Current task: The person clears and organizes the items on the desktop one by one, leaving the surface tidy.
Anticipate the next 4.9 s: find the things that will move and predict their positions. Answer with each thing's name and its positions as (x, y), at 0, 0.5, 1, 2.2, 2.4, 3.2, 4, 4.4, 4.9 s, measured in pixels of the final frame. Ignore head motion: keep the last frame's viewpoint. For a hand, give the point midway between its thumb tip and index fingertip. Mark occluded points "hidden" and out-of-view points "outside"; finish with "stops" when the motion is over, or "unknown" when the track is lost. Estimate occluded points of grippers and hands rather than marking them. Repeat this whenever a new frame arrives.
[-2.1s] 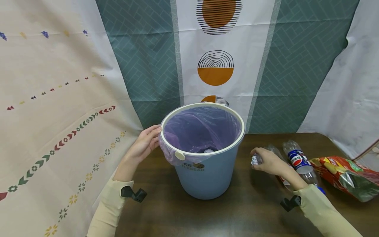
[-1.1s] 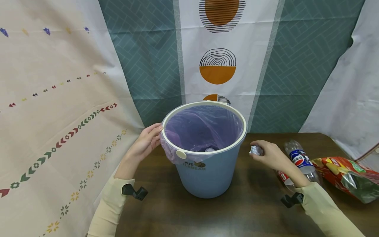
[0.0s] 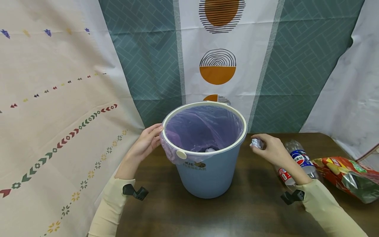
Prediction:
crumpled white paper ball: (256, 144) (257, 139) (258, 138) (260, 129) (259, 129) (257, 121) (253, 116) (252, 113) (246, 114)
right hand: (250, 143) (251, 138) (252, 136) (254, 127) (254, 126) (251, 118) (249, 112) (247, 110) (243, 113)

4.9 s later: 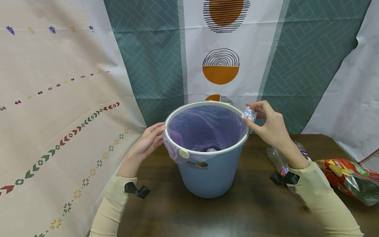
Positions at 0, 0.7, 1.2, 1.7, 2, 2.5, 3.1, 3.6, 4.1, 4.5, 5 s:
crumpled white paper ball: (249, 115) (240, 115) (234, 126) hidden hidden hidden hidden hidden hidden hidden hidden
right hand: (247, 114) (235, 115) (231, 116) (234, 117) (242, 115) (252, 115) (260, 118) (258, 124) (261, 132) (263, 138) (267, 148)

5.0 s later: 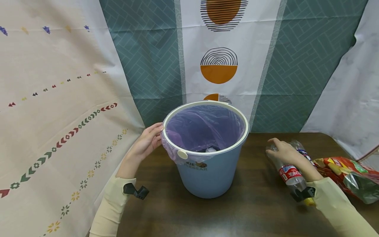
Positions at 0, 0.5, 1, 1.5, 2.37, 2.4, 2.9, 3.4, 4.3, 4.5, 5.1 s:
clear plastic bottle with red label and yellow cap: (288, 172) (288, 172) (288, 173) (288, 173) (285, 172) (285, 172) (282, 167) (280, 163) (276, 155) (276, 153) (276, 148)
right hand: (266, 147) (275, 152) unknown

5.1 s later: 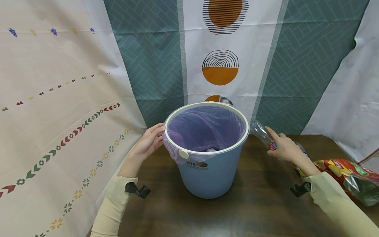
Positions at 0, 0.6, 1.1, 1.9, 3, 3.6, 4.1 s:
clear plastic bottle with red label and yellow cap: (276, 147) (276, 145) (277, 144) (277, 140) (278, 133) (278, 130) (275, 125)
right hand: (265, 139) (265, 137) (266, 136) (265, 132) (267, 125) (266, 121) (264, 118)

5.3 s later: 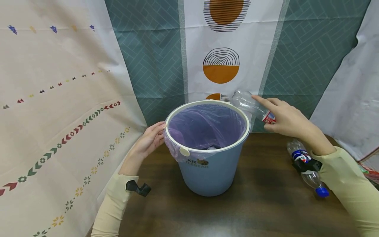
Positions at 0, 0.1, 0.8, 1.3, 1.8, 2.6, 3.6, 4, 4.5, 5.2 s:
clear plastic bottle with red label and yellow cap: (269, 117) (269, 116) (264, 114) (253, 113) (246, 112) (232, 115) (205, 143) stops
right hand: (258, 110) (258, 109) (253, 109) (241, 111) (237, 109) (226, 115) (225, 125) (227, 125) (230, 123) (239, 117)

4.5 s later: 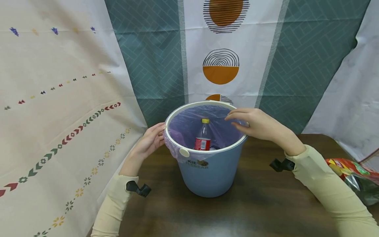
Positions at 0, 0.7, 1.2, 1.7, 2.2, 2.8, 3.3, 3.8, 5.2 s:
right hand: (229, 124) (239, 117) (247, 112) (251, 116) (256, 120) (255, 125) (253, 132) (256, 135) (267, 136)

